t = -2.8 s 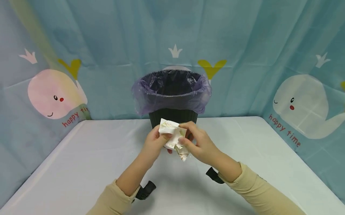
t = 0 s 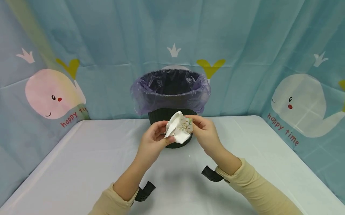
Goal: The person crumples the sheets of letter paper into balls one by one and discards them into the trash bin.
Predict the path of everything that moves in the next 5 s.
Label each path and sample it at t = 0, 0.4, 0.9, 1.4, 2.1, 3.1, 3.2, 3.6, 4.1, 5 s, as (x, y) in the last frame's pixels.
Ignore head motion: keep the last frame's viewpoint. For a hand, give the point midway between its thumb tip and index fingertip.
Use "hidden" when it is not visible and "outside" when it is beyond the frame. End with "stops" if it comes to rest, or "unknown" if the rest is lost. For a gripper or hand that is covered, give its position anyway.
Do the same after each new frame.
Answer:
crumpled white letter paper: (179, 127) (178, 127) (180, 134) (182, 129) (179, 137) (177, 140) (181, 138) (184, 140) (177, 135) (176, 131)
left hand: (168, 131) (168, 130) (171, 137) (172, 135) (173, 140) (170, 135) (171, 134) (173, 137) (170, 133) (168, 134)
right hand: (182, 122) (181, 127) (177, 140) (181, 130) (177, 137) (178, 143) (181, 140) (183, 134) (177, 128) (172, 133)

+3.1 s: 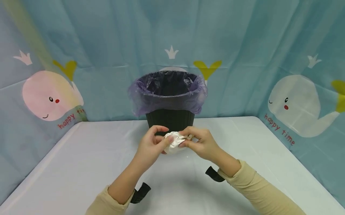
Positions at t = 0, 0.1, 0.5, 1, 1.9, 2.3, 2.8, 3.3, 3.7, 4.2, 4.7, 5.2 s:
crumpled white letter paper: (174, 141) (179, 138) (181, 140) (174, 136) (174, 132) (175, 132) (177, 131) (175, 134) (176, 137) (177, 134) (182, 130) (182, 132)
left hand: (167, 136) (168, 135) (170, 138) (167, 133) (166, 135) (167, 133) (168, 129) (167, 133) (169, 136) (169, 135) (134, 94) (134, 83)
right hand: (175, 144) (178, 140) (181, 134) (175, 129) (169, 134) (170, 135) (173, 135) (171, 138) (172, 142) (174, 137) (180, 133) (181, 134)

